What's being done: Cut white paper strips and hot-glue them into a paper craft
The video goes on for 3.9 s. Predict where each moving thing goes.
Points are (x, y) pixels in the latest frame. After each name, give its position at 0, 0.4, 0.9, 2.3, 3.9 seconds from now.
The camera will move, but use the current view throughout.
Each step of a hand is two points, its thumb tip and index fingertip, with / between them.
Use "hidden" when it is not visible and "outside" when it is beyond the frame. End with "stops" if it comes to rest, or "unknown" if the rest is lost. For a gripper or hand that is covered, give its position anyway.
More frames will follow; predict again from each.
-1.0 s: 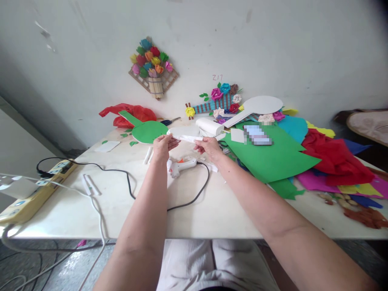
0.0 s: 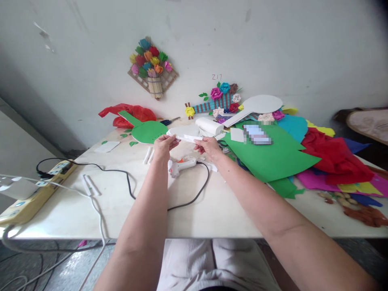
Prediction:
left hand: (176, 135)/(171, 138) (177, 133)/(172, 137) (180, 138)/(173, 135) (160, 140)/(159, 137) (178, 137)/(177, 130)
right hand: (194, 141)/(196, 145) (196, 140)/(198, 144) (196, 139)/(198, 143) (201, 141)/(201, 142) (204, 138)/(205, 138)

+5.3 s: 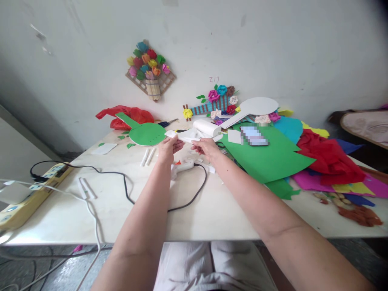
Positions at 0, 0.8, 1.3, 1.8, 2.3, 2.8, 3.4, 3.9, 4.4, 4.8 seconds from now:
left hand: (179, 135)/(179, 139) (176, 138)/(175, 138) (176, 139)/(175, 138) (175, 138)/(174, 138) (172, 140)/(170, 138) (173, 141)/(171, 139) (173, 139)/(172, 139) (173, 139)/(170, 141) (174, 139)/(170, 140) (171, 138)/(168, 139)
right hand: (192, 142)/(194, 144) (190, 143)/(192, 146) (190, 143)/(191, 148) (189, 142)/(189, 148) (190, 137)/(190, 148) (185, 150)/(187, 144) (186, 147)/(186, 149) (185, 149)/(187, 151) (185, 150)/(187, 152) (188, 144)/(190, 153)

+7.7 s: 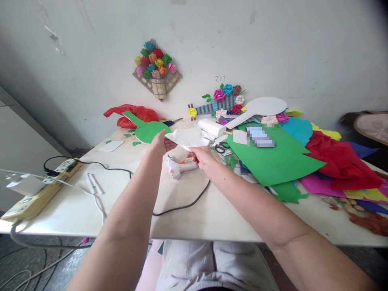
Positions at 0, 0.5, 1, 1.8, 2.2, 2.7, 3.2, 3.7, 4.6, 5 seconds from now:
left hand: (167, 131)/(172, 135) (175, 142)/(178, 138) (172, 134)/(178, 134) (177, 136)/(180, 136) (178, 135)/(180, 136) (178, 135)/(179, 136) (179, 134)/(180, 136) (180, 134)/(180, 136) (176, 138)/(177, 137) (175, 135)/(177, 135)

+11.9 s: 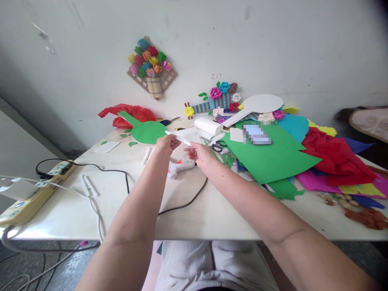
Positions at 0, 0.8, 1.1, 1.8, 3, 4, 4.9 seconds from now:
white tissue paper sheet: (185, 136) (186, 136) (186, 137) (187, 136) (185, 135) (186, 136) (177, 139)
left hand: (176, 137)/(175, 134) (177, 136)/(175, 134) (177, 136)/(175, 135) (177, 134)/(174, 135) (171, 124)/(172, 132) (180, 136)/(178, 137) (172, 138)/(170, 138)

